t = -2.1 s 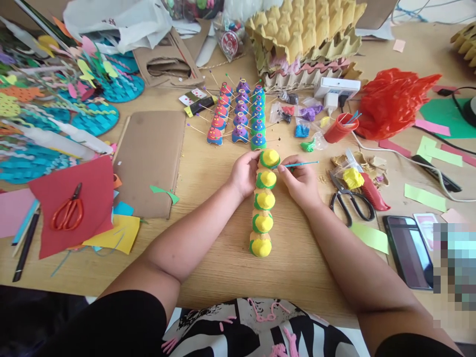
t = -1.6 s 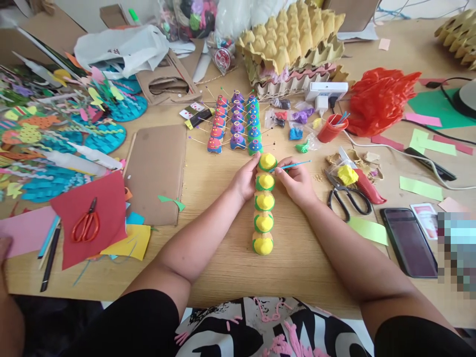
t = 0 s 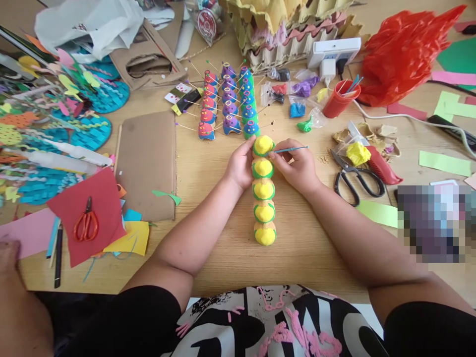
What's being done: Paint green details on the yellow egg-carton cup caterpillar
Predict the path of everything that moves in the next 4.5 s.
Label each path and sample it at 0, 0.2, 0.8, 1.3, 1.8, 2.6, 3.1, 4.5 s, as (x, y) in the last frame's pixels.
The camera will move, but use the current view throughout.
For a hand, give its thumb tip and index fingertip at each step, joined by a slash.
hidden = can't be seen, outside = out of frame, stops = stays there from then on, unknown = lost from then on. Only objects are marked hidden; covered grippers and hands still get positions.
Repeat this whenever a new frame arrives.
thin blue sculpting tool: (289, 150) (289, 149) (292, 148) (289, 146) (291, 143) (289, 142) (288, 141) (291, 138)
right hand: (265, 154)/(271, 155) (265, 153)/(272, 154) (267, 155)/(277, 156) (267, 152)/(275, 154) (271, 151)/(276, 153) (269, 151)/(274, 153) (270, 150)/(276, 153) (275, 149)/(279, 153)

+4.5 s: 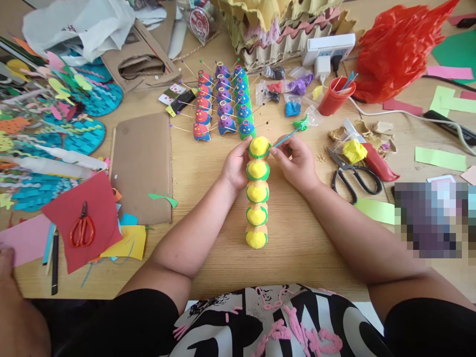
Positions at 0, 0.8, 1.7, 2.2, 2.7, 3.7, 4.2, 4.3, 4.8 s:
right hand: (270, 149)/(275, 153) (276, 147)/(279, 148) (278, 144)/(277, 150) (278, 143)/(279, 148) (277, 143)/(279, 148) (284, 132)/(288, 142) (284, 134)/(292, 139) stops

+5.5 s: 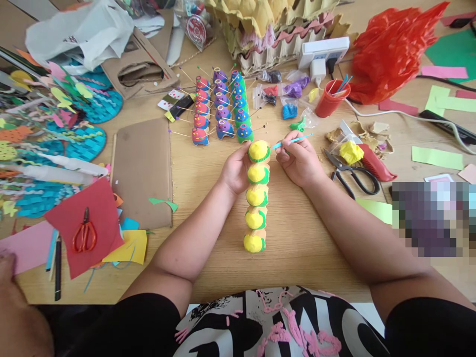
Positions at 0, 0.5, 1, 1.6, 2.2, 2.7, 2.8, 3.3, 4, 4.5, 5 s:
left hand: (251, 141)/(262, 142) (251, 141)/(261, 143) (251, 142)/(260, 143) (249, 141)/(259, 140) (249, 140)/(260, 143) (248, 141)/(256, 147) (248, 141)/(255, 147) (248, 142)/(256, 147) stops
right hand: (279, 141)/(287, 144) (275, 144)/(281, 145) (274, 143)/(281, 145) (274, 144)/(279, 147) (277, 143)/(282, 148) (275, 148)/(276, 151) stops

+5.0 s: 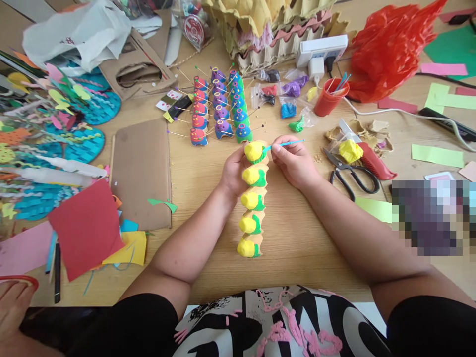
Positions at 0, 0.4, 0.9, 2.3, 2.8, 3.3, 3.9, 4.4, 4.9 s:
right hand: (273, 145)/(274, 149) (273, 144)/(275, 149) (275, 143)/(278, 147) (277, 139)/(283, 145) (276, 141)/(282, 145) (275, 141)/(280, 145) (276, 143)/(282, 147) (271, 145)/(277, 149) (270, 147)/(276, 151)

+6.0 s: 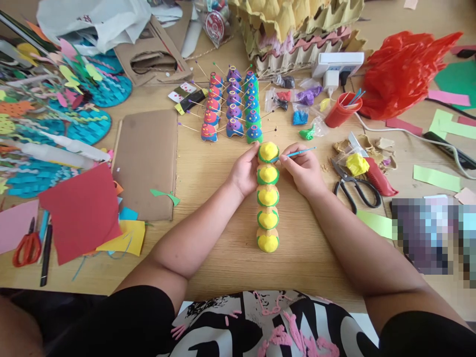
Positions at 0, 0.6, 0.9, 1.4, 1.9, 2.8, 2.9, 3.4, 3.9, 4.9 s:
yellow and green egg-carton caterpillar: (268, 197) (268, 197) (269, 199) (269, 199) (269, 200) (273, 198) (271, 198) (268, 204) (267, 209) (266, 210)
thin blue sculpting tool: (297, 154) (303, 149) (303, 148) (306, 148) (306, 148) (307, 146) (306, 147) (300, 150) (296, 148) (295, 150)
left hand: (258, 141)/(266, 141) (262, 145)/(265, 146) (261, 143)/(267, 147) (258, 134)/(270, 150) (256, 136)/(271, 149) (265, 142)/(272, 146) (266, 144)/(271, 146) (263, 148)/(272, 144) (266, 151)/(276, 147) (269, 153)/(278, 150)
right hand: (279, 155)/(284, 158) (289, 150)/(297, 152) (290, 147)/(298, 152) (292, 145)/(300, 150) (292, 145)/(300, 150) (296, 142)/(302, 149) (296, 141)/(302, 149) (294, 144)/(294, 153) (291, 147)/(290, 155) (291, 147)/(291, 155)

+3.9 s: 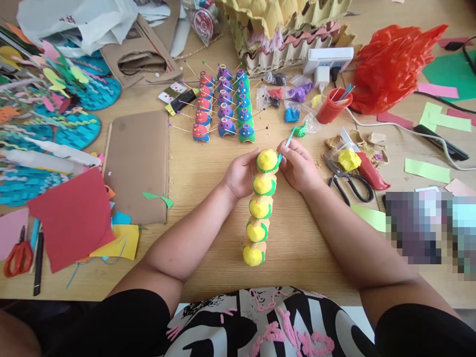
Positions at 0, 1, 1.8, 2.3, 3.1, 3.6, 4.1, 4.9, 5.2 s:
left hand: (258, 150)/(268, 145) (262, 152)/(270, 148) (263, 153)/(270, 150) (259, 149)/(268, 147) (253, 144)/(262, 144) (253, 143)/(262, 144) (251, 140)/(264, 141) (253, 143)/(263, 141) (254, 137)/(264, 148)

